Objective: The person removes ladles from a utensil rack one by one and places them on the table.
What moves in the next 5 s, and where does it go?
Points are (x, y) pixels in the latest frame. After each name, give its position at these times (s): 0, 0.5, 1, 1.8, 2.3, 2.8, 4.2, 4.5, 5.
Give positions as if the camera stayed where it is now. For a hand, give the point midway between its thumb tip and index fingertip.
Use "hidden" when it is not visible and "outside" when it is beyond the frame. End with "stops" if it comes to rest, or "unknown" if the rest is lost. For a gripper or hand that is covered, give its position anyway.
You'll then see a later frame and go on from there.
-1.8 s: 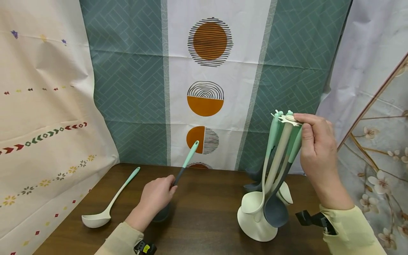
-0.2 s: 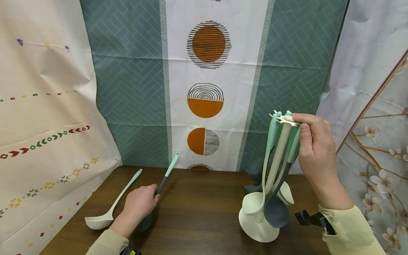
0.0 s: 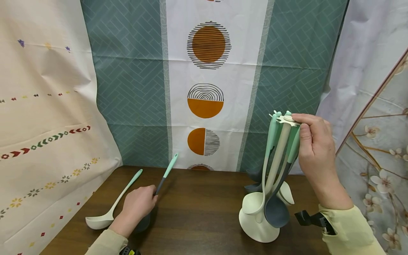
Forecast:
dark gray ladle with mint handle: (158, 188) (154, 190) (152, 192) (148, 194) stops
left hand: (153, 199) (149, 200) (146, 202) (142, 202) (140, 203) stops

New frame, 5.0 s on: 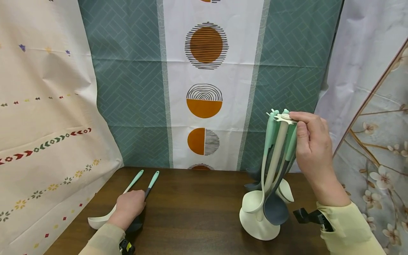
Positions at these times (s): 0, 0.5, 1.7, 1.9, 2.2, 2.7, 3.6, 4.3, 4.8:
dark gray ladle with mint handle: (147, 194) (147, 193) (141, 200) stops
left hand: (140, 205) (140, 201) (151, 190) (153, 189) (157, 188) (164, 185) (178, 182) (187, 180) (195, 179)

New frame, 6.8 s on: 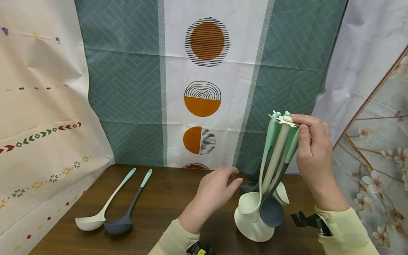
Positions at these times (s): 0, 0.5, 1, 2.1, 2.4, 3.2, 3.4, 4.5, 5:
left hand: (238, 178) (246, 175) (253, 171) (263, 180) (264, 183) (259, 185) stops

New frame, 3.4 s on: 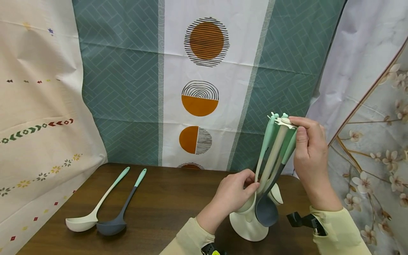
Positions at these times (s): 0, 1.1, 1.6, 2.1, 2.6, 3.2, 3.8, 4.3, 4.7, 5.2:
cream ladle with mint handle: (256, 175) (256, 175) (254, 175) (253, 175) (253, 175) (251, 174) (250, 173) (248, 172) (244, 172) (239, 173)
left hand: (256, 185) (255, 185) (253, 184) (253, 184) (252, 183) (251, 182) (249, 181) (247, 181) (244, 181) (238, 181)

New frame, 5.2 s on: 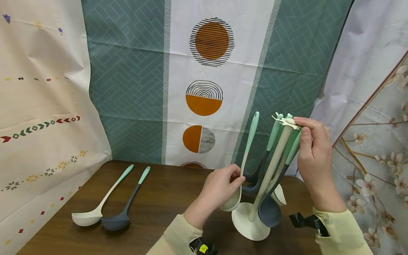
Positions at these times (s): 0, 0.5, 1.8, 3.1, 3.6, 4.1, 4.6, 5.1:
cream ladle with mint handle: (242, 172) (234, 173) (216, 178) (197, 188) (188, 190) (182, 190) (178, 191) (174, 191)
left hand: (241, 180) (234, 181) (213, 187) (193, 195) (185, 196) (179, 197) (174, 197) (169, 198)

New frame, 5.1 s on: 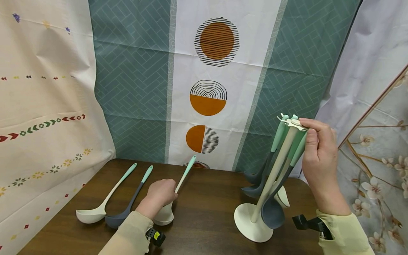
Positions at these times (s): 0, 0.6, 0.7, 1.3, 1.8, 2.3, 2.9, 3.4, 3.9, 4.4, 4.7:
cream ladle with mint handle: (177, 191) (171, 193) (170, 193) (164, 192) (158, 193) (156, 193) (154, 192) (153, 192) (153, 192) (152, 195) (152, 195)
left hand: (172, 197) (166, 200) (165, 200) (159, 199) (153, 200) (149, 200) (147, 201) (147, 201) (147, 201) (151, 194) (152, 189)

